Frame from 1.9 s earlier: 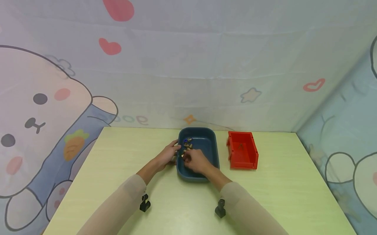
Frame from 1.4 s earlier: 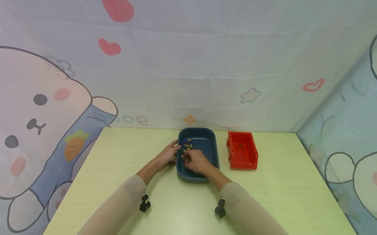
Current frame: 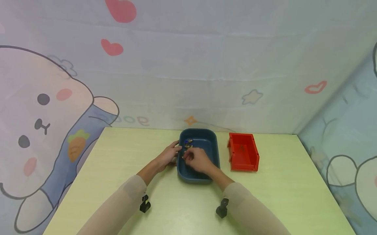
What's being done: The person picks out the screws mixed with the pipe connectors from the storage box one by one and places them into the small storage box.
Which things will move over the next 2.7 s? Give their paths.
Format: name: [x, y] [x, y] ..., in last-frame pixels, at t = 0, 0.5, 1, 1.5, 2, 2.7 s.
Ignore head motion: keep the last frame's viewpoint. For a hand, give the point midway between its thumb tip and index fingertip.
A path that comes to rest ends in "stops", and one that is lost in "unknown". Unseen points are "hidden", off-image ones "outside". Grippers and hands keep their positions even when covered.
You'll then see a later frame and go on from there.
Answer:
small dark screw: [184, 158] [188, 151] [195, 148] [196, 147] [204, 145] [215, 143]
right hand: [185, 157] [189, 150] [195, 147] [195, 147] [203, 145] [213, 142]

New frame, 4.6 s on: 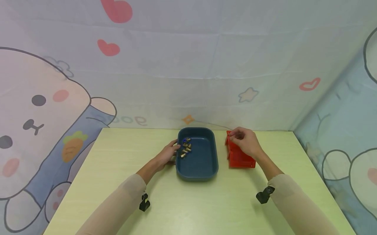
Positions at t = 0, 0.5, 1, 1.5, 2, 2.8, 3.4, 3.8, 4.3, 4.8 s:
right hand: [227, 136] [230, 136] [233, 137] [232, 138] [231, 139] [231, 138] [230, 137] [224, 136] [217, 136] [211, 136]

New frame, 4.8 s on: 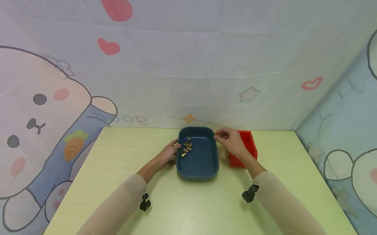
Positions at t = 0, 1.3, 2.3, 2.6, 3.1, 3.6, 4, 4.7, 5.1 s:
right hand: [212, 135] [197, 138] [189, 141] [188, 143] [186, 147] [187, 151] [185, 153] stops

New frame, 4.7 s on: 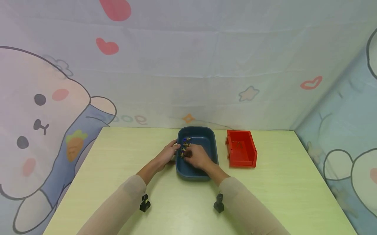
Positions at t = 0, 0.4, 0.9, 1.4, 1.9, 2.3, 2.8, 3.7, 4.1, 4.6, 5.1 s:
small dark screw: hidden hidden hidden hidden hidden [188, 158] [187, 159] [188, 157] [187, 152] [193, 150] [197, 148]
right hand: [183, 155] [184, 154] [185, 154] [187, 155] [187, 154] [187, 155] [188, 156] [187, 154] [187, 151] [193, 148] [196, 147]

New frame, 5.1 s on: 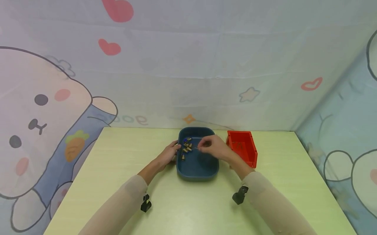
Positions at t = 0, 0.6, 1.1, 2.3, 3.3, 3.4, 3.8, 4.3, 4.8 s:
small dark screw: [197, 149] [208, 145] [213, 142] [233, 136] [236, 136] [237, 137] [236, 139] stops
right hand: [197, 147] [207, 144] [212, 141] [230, 136] [234, 136] [234, 137] stops

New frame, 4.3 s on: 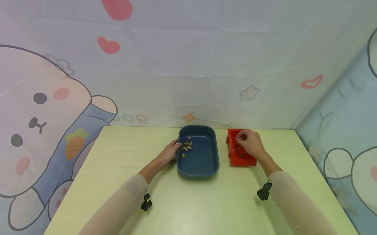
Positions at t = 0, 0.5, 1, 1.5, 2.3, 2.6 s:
right hand: [233, 138] [233, 138] [233, 137] [233, 137] [226, 131] [220, 131]

